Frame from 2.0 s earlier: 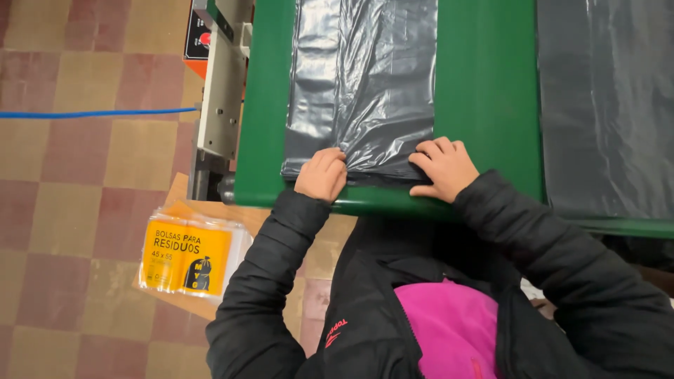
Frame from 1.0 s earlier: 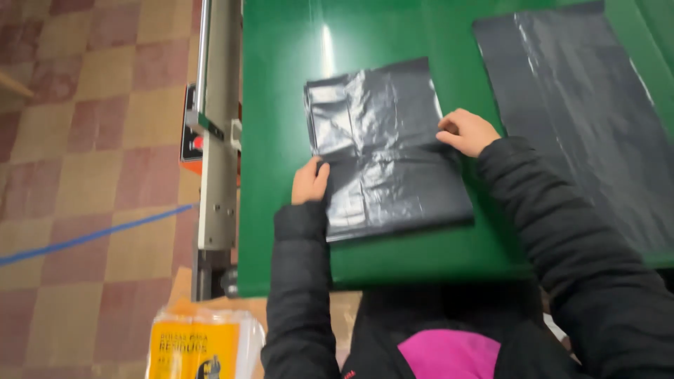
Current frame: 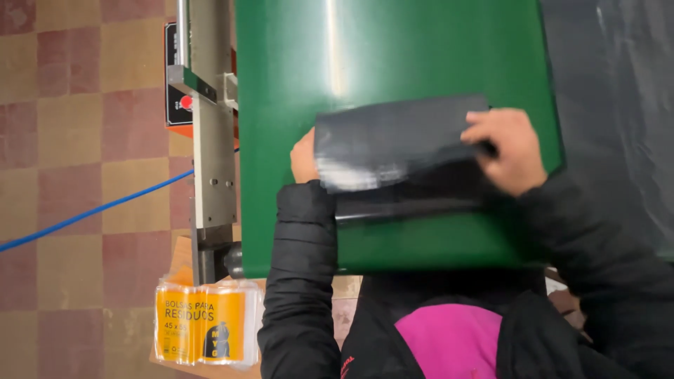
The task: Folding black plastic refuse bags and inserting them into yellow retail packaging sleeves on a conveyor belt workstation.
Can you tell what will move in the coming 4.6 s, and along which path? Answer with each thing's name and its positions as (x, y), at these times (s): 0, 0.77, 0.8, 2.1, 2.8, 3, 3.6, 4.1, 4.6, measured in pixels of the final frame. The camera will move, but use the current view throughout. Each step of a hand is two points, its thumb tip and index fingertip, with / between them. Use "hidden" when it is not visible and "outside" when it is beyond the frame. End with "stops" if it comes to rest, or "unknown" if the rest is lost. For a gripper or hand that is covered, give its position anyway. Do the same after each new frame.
stack of black refuse bags: (405, 156) (426, 174) (429, 182) (466, 184) stops
stack of black refuse bags: (616, 116) (616, 116) (616, 116) (572, 113) (601, 129) (577, 111) (561, 113) (564, 149) (560, 140)
left hand: (330, 135)/(323, 137) (373, 180)/(353, 140) (375, 199)/(357, 153) (582, 277)/(610, 242) (595, 209)/(585, 198) (551, 108)/(541, 108) (539, 108)/(529, 105) (517, 108)/(503, 110) (579, 120)/(583, 94)
right hand: (479, 145)/(470, 133) (451, 159)/(461, 134) (455, 162)/(464, 136) outside outside outside (656, 65)/outside outside (650, 138)/(664, 111)

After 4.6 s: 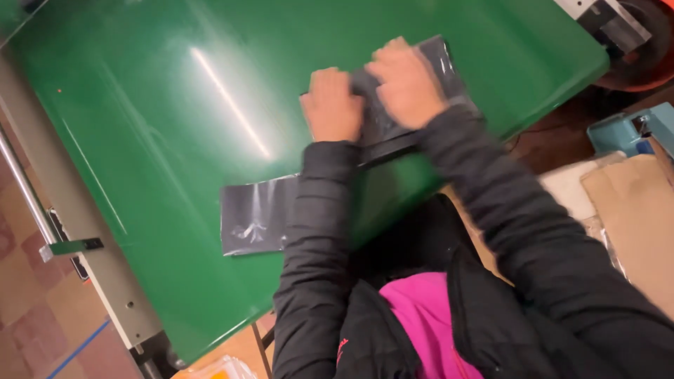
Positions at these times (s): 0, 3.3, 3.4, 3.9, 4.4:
stack of black refuse bags: (388, 105) (436, 91) (445, 127) (443, 200) (399, 195)
yellow printed packaging sleeve: hidden (126, 289) (218, 184) (375, 113) (378, 113)
left hand: (348, 102)/(335, 85) (217, 250)/(212, 245) (293, 179)/(294, 172) (380, 138)/(375, 132) (387, 138)/(384, 119)
right hand: (392, 90)/(382, 68) (474, 93)/(471, 96) (479, 118)/(489, 135) (477, 189)/(466, 173) (412, 176)/(414, 151)

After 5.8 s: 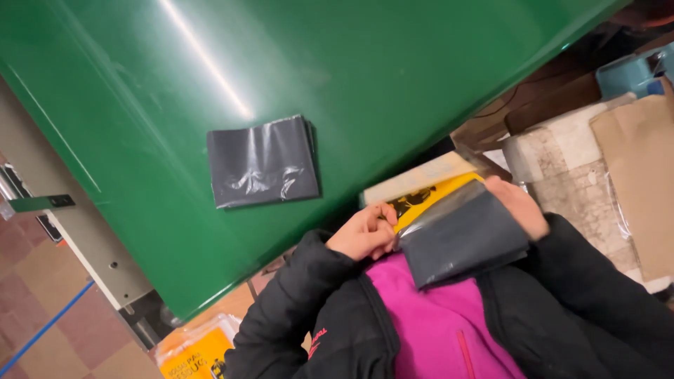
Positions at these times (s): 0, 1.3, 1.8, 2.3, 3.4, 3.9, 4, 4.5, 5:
stack of black refuse bags: (262, 162) (282, 177) hidden hidden (339, 197) (325, 179) (323, 178) (364, 223) (348, 76)
yellow printed packaging sleeve: (427, 192) (433, 59) stops
yellow printed packaging sleeve: (198, 356) (198, 356) (218, 367) (199, 372) (262, 107) (258, 109) (256, 108) (332, 172) (339, 63)
left hand: (393, 233)/(393, 223) (251, 187)/(226, 184) (252, 357)/(240, 361) outside (318, 143)/(309, 127) (274, 182)/(261, 184) (272, 182)/(262, 182) (324, 244)/(323, 242) (252, 145)/(244, 126)
right hand: (495, 182)/(476, 193) (300, 143)/(281, 115) unknown

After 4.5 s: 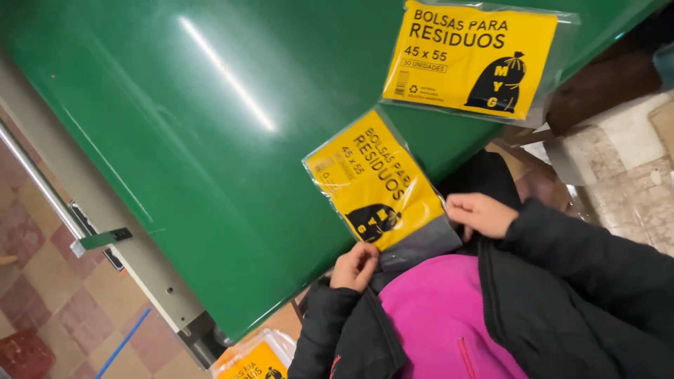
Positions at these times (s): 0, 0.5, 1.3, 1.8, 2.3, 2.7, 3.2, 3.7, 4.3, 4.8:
stack of black refuse bags: (411, 234) (403, 105) hidden hidden hidden hidden hidden hidden hidden hidden
yellow printed packaging sleeve: (474, 61) (474, 61) hidden hidden (488, 60) outside outside outside outside outside
yellow printed packaging sleeve: (374, 184) (424, 105) (515, 47) (497, 56) (517, 52) outside outside outside outside outside
left hand: (372, 256)/(371, 254) (313, 176)/(304, 159) (538, 66)/(525, 19) (537, 73)/(522, 21) (511, 65)/(500, 13) (625, 134)/outside outside outside/(671, 152) outside outside
right hand: (448, 209)/(451, 218) (463, 18)/(467, 48) outside (541, 26)/(547, 23) outside outside outside outside outside outside

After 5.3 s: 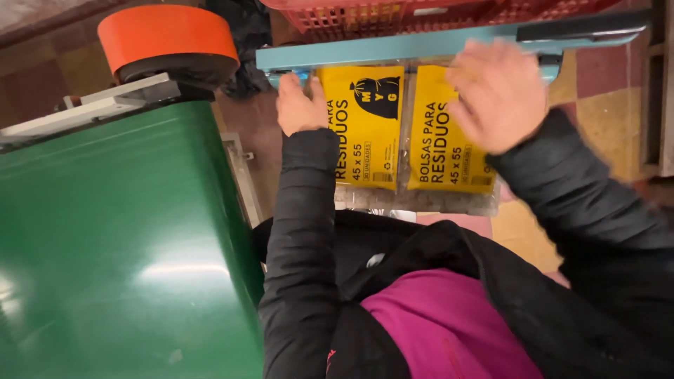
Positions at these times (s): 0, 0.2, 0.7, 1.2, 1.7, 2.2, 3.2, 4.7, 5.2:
yellow printed packaging sleeve: (453, 132) (453, 132) (453, 132) (453, 132) (453, 132) (453, 132) (439, 159) hidden hidden
yellow printed packaging sleeve: (361, 126) (361, 126) (361, 126) (361, 126) (361, 126) (366, 131) (367, 185) hidden hidden
light blue heat sealer arm: (451, 44) (445, 50) (411, 61) (405, 66) (412, 64) (419, 58) (446, 43) hidden hidden
left hand: (318, 82)/(302, 82) (381, 116)/(362, 97) (437, 140)/(429, 104) (434, 187)/(427, 144) (424, 202)/(423, 183) (345, 127)/(318, 118) (344, 188)/(347, 170) outside outside
right hand: (448, 107)/(450, 76) (469, 42)/(477, 33) (467, 51)/(471, 41) (474, 60)/(474, 50) (477, 57)/(478, 51) (487, 43)/(481, 41) (437, 167)/(439, 131) (266, 232)/(251, 225) outside/(242, 357)

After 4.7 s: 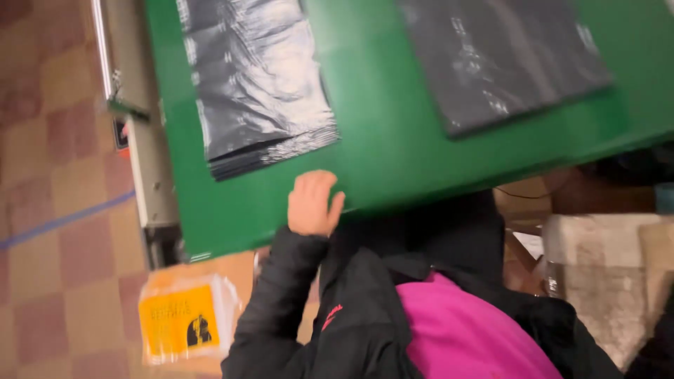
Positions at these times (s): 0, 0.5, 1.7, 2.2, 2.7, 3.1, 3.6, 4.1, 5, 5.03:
stack of black refuse bags: (258, 79) (264, 139) (275, 140) (298, 110) (297, 110) (291, 145) (294, 145) (311, 163) (321, 160) (321, 160)
left hand: (342, 193)/(333, 172) (285, 209)/(275, 193) (257, 245)/(249, 236) (240, 128)/(240, 126) (241, 128)/(238, 129) (238, 138)/(236, 138) (300, 161)/(282, 131) (301, 217)/(298, 211) (423, 209)/(438, 158) (435, 213)/(460, 165)
right hand: (590, 199)/(590, 182) (359, 145)/(361, 158) (408, 193)/(427, 203) (329, 49)/(332, 35) (322, 45)/(324, 35) (345, 148)/(330, 141) (270, 151)/(268, 119) (317, 224)/(307, 199) (486, 209)/(479, 196) (489, 207)/(484, 192)

